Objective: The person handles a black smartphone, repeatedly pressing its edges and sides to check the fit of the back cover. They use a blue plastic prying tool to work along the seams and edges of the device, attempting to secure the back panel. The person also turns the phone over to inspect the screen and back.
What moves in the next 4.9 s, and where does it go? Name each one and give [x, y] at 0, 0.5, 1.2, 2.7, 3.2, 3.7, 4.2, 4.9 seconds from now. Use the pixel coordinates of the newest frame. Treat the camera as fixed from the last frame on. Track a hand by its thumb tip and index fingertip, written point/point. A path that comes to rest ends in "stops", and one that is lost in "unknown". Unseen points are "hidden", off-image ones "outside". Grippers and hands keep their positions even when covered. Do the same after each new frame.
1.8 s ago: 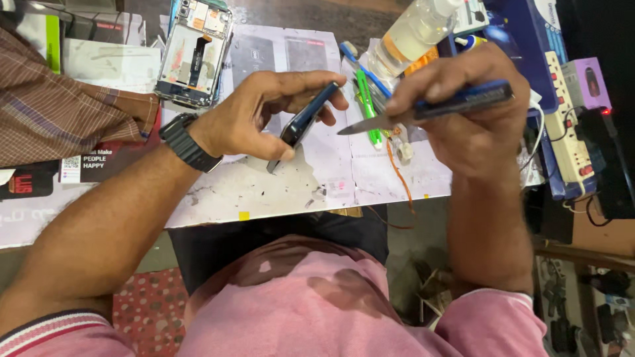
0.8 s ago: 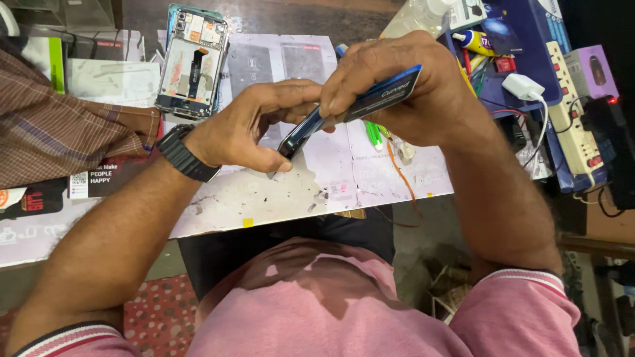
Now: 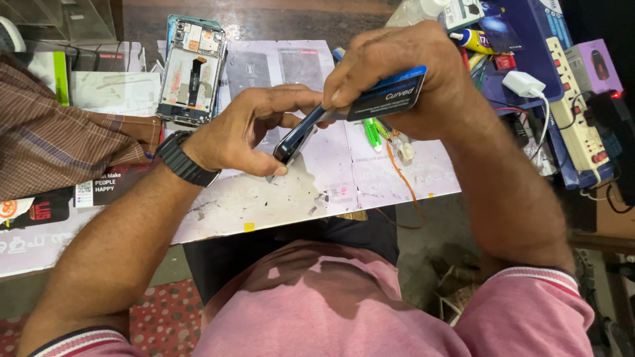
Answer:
black smartphone: [298, 137] [298, 139] [294, 139] [296, 101] [312, 106] [310, 109] [311, 110] [265, 98]
blue-and-black handled prying tool: [369, 101] [368, 107] [364, 110] [338, 162] stops
left hand: [283, 175]/[329, 100] [285, 176]/[329, 102] [282, 175]/[328, 103] [298, 145]/[309, 57] [308, 146]/[319, 65] [305, 149]/[318, 64] [304, 149]/[319, 65] [255, 89]/[251, 40]
right hand: [336, 111]/[340, 101] [326, 128]/[327, 113] [318, 124]/[322, 110] [332, 137]/[339, 118] [324, 115]/[318, 103] [323, 115]/[316, 104] [325, 115]/[316, 105] [314, 144]/[319, 116]

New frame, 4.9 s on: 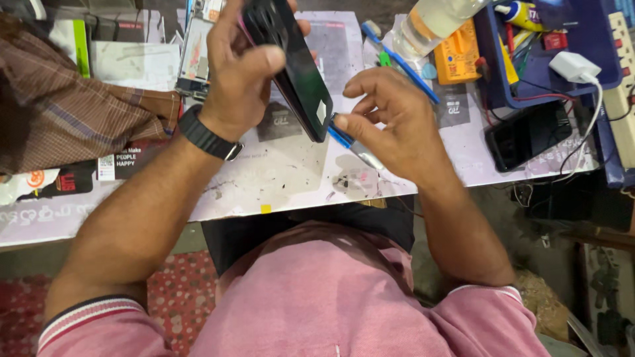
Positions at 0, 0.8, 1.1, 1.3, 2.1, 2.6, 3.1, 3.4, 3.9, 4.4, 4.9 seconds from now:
black smartphone: [290, 67] [295, 74] [304, 83] [306, 87] [309, 92] [310, 93] [312, 95] [309, 97] [313, 97] [309, 89] [302, 84]
left hand: [278, 57]/outside [281, 42]/[286, 31] [307, 70]/[301, 37] [311, 70]/[308, 45] [315, 79]/[311, 55] [314, 80]/[312, 53] [309, 75]/[301, 63] [303, 71]/[294, 68] [306, 67]/[293, 79] [291, 51]/[283, 59] [282, 53]/[281, 48]
right hand: [339, 122]/[347, 90] [319, 132]/[326, 93] [315, 113]/[321, 75] [317, 111]/[320, 72] [324, 115]/[325, 73] [326, 116]/[326, 68] [312, 133]/[326, 69] [318, 134]/[320, 68] [329, 126]/[321, 66] [353, 153]/[358, 116] [362, 147]/[365, 135]

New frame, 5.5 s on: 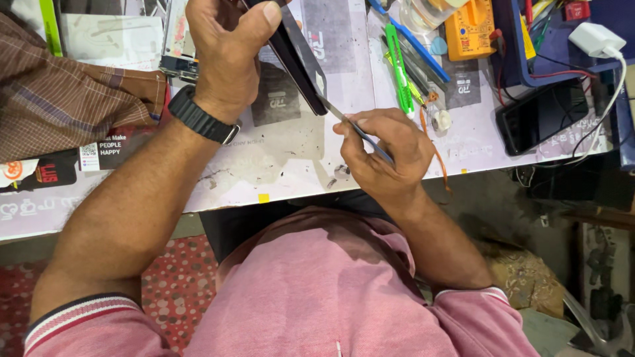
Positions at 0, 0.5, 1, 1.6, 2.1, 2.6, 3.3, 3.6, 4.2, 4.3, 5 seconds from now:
black smartphone: [288, 46] [292, 39] [296, 38] [300, 41] [312, 45] [350, 75] [280, 40] [290, 50] [297, 59] [295, 58] [289, 49]
blue-and-black handled prying tool: [355, 129] [343, 144] [351, 136] [347, 134] [368, 138] [392, 165] [363, 109] [350, 105] stops
left hand: [272, 9]/[266, 3] outside outside outside outside [328, 33]/[335, 2] outside outside [275, 6]/outside [276, 8]/outside outside
right hand: [348, 125]/[367, 120] [339, 139]/[341, 130] [346, 129]/[345, 116] [346, 123]/[345, 108] [360, 128]/[367, 120] [387, 153]/[392, 144] [366, 113]/[361, 94] [372, 114]/[363, 82] [325, 128]/[330, 71] [327, 128]/[329, 71] [340, 109]/[339, 75]

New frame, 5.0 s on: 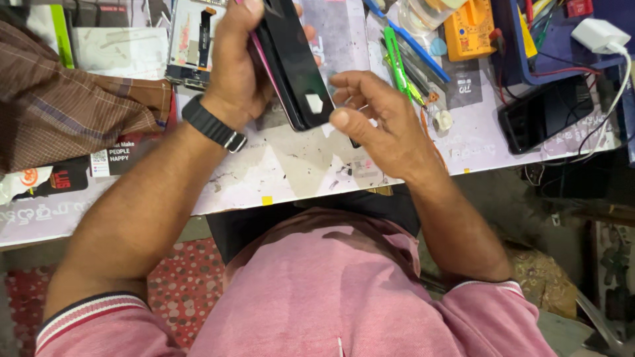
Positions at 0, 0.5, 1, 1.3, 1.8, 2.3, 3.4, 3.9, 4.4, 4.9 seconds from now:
black smartphone: [288, 60] [290, 59] [278, 48] [276, 45] [279, 43] [273, 49] [282, 60] [283, 70] [294, 77] [288, 81]
blue-and-black handled prying tool: [349, 109] [354, 109] [342, 142] [312, 151] [312, 146] [318, 142] [333, 122] [329, 117] [335, 92] [346, 93]
left hand: [250, 2]/[282, 2] outside/[298, 3] outside outside outside outside outside outside [269, 1]/outside [268, 11]/[338, 9]
right hand: [338, 116]/[337, 83] [358, 130]/[364, 87] [359, 144]/[349, 147] [330, 147]/[320, 154] [330, 141]/[320, 148] [335, 135]/[328, 143] [342, 114]/[336, 124] [340, 105]/[334, 116] [349, 83]/[343, 94] [355, 86]/[351, 97]

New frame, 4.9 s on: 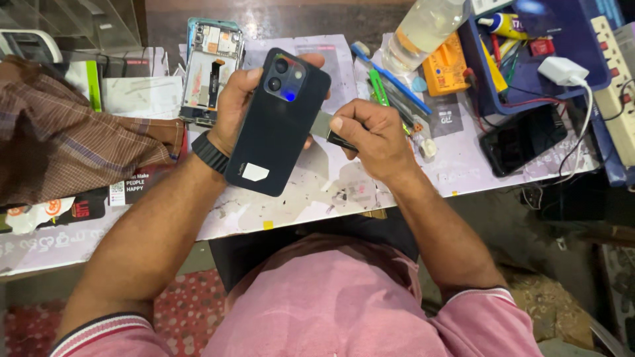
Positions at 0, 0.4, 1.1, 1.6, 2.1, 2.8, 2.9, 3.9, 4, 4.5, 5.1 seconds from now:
blue-and-black handled prying tool: [327, 129] [329, 122] [339, 117] [342, 115] [348, 109] [353, 106] [363, 100] [355, 96] [357, 94] [367, 88] [369, 88]
right hand: [336, 123]/[334, 133] [338, 115]/[335, 123] [348, 109]/[346, 117] [349, 107]/[349, 115] [355, 102]/[356, 109] [363, 96]/[362, 104] [372, 92]/[369, 98] [382, 104]/[362, 88] [363, 104]/[347, 95] [349, 88]/[349, 82] [350, 86]/[351, 80]

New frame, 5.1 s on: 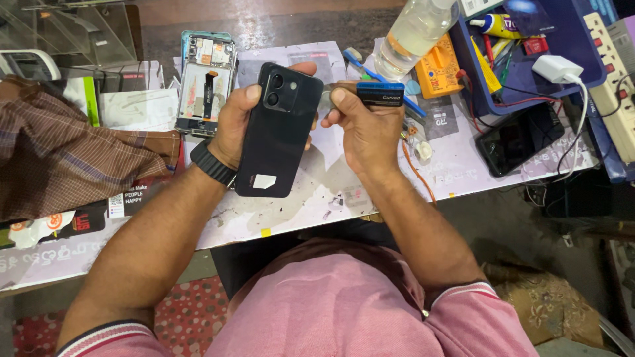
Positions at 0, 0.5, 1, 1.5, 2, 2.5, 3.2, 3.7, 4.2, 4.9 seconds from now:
black smartphone: [278, 130] [281, 128] [277, 130] [280, 141] [284, 147] [285, 140] [268, 111] [264, 108] [268, 102] [273, 107]
blue-and-black handled prying tool: [359, 93] [359, 93] [362, 88] [365, 110] [374, 121] [375, 94] [327, 112] stops
left hand: [255, 87]/[311, 69] [255, 85]/[310, 65] [253, 87]/[314, 70] [256, 115]/[320, 94] [262, 125]/[322, 108] [267, 109]/[323, 95] [247, 76]/[266, 62] [248, 77]/[265, 59] [264, 90]/[261, 37] [270, 89]/[270, 46]
right hand: [340, 92]/[341, 86] [340, 89]/[341, 83] [341, 89]/[342, 83] [349, 112]/[353, 101] [350, 119]/[357, 111] [353, 112]/[356, 102] [274, 170]/[297, 106] [271, 164]/[284, 101] [277, 156]/[285, 98] [295, 143]/[293, 100]

